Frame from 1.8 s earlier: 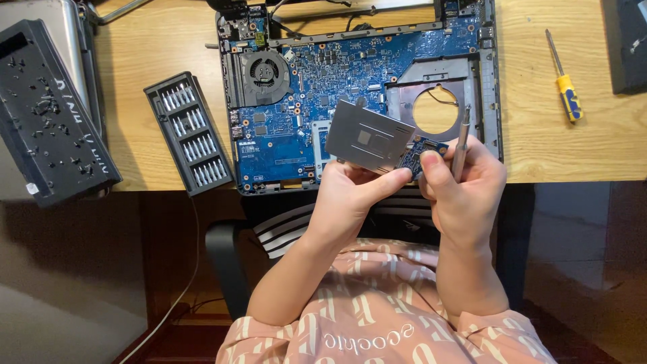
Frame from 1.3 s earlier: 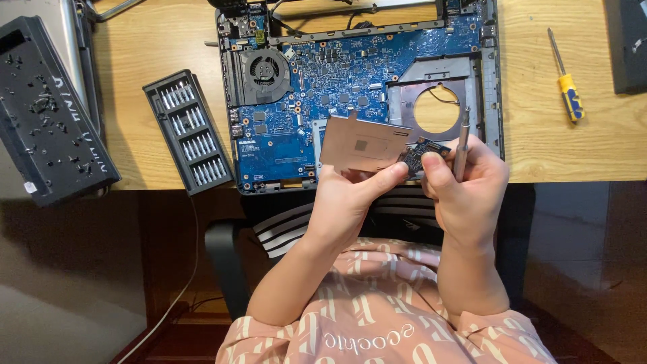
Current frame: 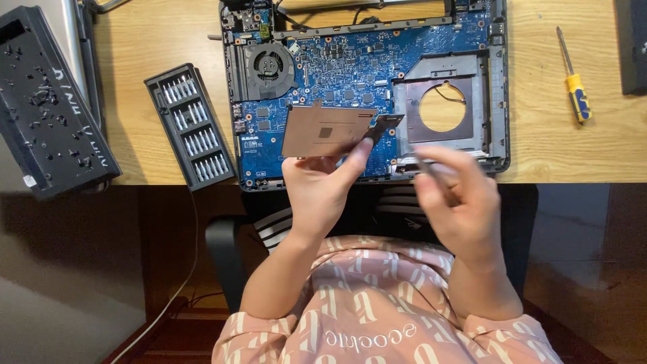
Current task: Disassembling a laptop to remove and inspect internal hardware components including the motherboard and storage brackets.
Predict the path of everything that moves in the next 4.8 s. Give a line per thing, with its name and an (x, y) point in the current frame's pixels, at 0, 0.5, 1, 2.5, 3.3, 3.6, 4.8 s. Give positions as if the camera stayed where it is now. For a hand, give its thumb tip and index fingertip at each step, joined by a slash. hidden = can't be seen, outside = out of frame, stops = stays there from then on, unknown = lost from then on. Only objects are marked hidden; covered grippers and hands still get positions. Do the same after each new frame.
flat metal bracket with small circuit board: (336, 131) (341, 144) (342, 146) (355, 151) (359, 150) (358, 150) (356, 154)
silver precision screwdriver: (435, 178) (417, 171) (416, 171) (428, 166) (426, 163) (426, 164) (424, 169)
left hand: (366, 150)/(358, 133) (370, 152)/(361, 134) (372, 152)/(363, 138) (376, 143)/(373, 127) (377, 147)/(374, 133) stops
right hand: (424, 175)/(427, 150) (405, 171)/(406, 146) (406, 172)/(406, 146) (413, 164)/(424, 149) (413, 166)/(423, 151) stops

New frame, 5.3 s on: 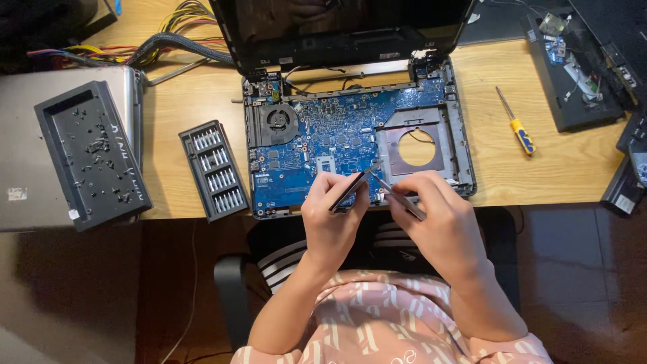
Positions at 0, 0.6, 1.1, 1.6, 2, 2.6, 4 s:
flat metal bracket with small circuit board: (350, 188) (352, 188) (353, 189) (358, 170) (419, 186) (418, 187) (334, 134)
silver precision screwdriver: (400, 199) (403, 198) (404, 199) (443, 194) hidden hidden (492, 132)
left hand: (365, 187)/(362, 172) (367, 188)/(363, 176) (367, 188)/(364, 175) (369, 196)/(370, 182) (384, 204)/(390, 183) (376, 193)/(379, 181) (331, 164)/(333, 150)
right hand: (389, 199)/(400, 182) (387, 201)/(397, 181) (392, 199)/(399, 186) (406, 197)/(417, 172) (436, 176)/(430, 172) (442, 182)/(436, 178) (482, 139)/(489, 117)

